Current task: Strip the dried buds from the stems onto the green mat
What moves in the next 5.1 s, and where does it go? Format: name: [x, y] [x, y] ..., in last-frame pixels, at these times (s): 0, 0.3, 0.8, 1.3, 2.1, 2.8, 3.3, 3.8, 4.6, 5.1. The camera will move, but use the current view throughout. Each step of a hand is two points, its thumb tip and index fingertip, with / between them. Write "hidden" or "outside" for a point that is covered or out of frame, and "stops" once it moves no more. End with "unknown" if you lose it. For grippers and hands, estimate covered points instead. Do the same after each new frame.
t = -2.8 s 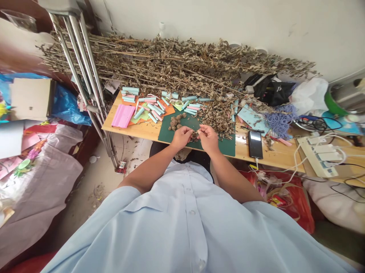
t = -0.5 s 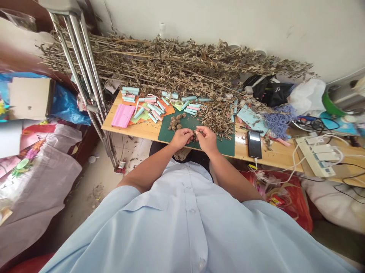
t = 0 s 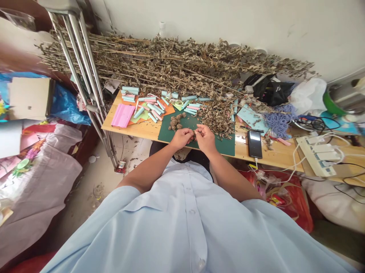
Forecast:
dried herb sprig: [194, 133] [194, 133] [194, 133] [194, 133] [194, 133] [195, 133] [194, 133] [194, 137] [208, 137] [232, 123]
right hand: [196, 132]/[197, 125] [196, 131]/[197, 125] [196, 133]/[196, 126] [195, 132]/[197, 126] [196, 133]/[197, 126] [198, 132]/[199, 125] [197, 131]/[198, 125] [198, 142]/[196, 141] [211, 139]/[209, 138] [232, 125]/[231, 121]

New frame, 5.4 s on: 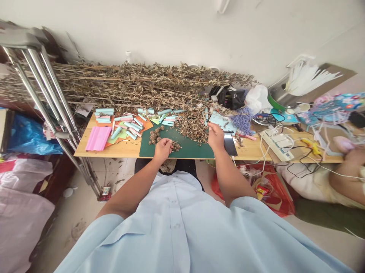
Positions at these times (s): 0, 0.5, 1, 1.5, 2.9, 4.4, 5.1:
dried herb sprig: [207, 126] [179, 137] [175, 143] stops
right hand: [210, 128]/[207, 124] [184, 140]/[180, 135] [178, 146]/[174, 140] [177, 148]/[174, 141] [177, 145]/[175, 139] [175, 152]/[174, 145] [178, 148]/[178, 146]

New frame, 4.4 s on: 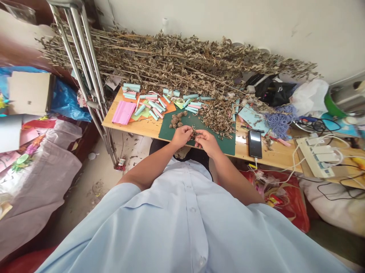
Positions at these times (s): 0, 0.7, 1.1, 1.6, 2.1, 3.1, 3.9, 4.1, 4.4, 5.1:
right hand: [195, 140]/[194, 132] [198, 136]/[198, 133] [198, 132]/[197, 124] [202, 129]/[203, 123] [197, 130]/[197, 126] [197, 130]/[198, 125] [199, 128]/[201, 124] [198, 128]/[199, 124] [197, 128]/[199, 124] [194, 131]/[197, 124]

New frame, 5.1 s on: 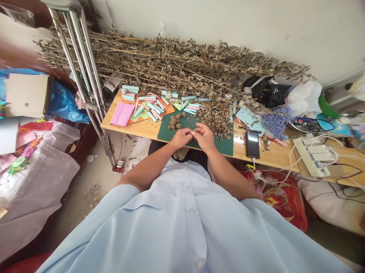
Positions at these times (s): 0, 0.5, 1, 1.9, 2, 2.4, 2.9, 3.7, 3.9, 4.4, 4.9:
dried herb sprig: [193, 133] [195, 134] [195, 134] [193, 134] [193, 134] [195, 134] [195, 134] [196, 134] [193, 135] [189, 147] [226, 117]
right hand: [192, 132]/[196, 125] [196, 130]/[198, 124] [198, 129]/[199, 130] [194, 132]/[192, 130] [194, 132]/[192, 130] [198, 129]/[197, 128] [197, 130]/[197, 126] [200, 129]/[202, 125] [195, 137]/[196, 133] [191, 150]/[188, 150] [225, 120]/[223, 119]

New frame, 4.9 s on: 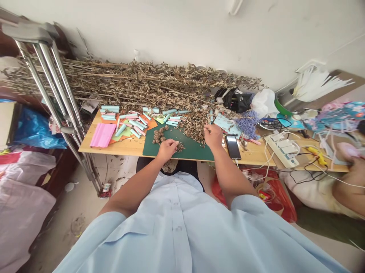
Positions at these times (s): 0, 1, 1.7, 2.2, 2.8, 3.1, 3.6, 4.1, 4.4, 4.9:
dried herb sprig: hidden [208, 123] [178, 144] stops
right hand: [205, 129]/[203, 128] [208, 123]/[206, 118] [179, 145]/[179, 140] [177, 143]/[178, 137] [179, 143]/[179, 139] [179, 144]/[179, 138] stops

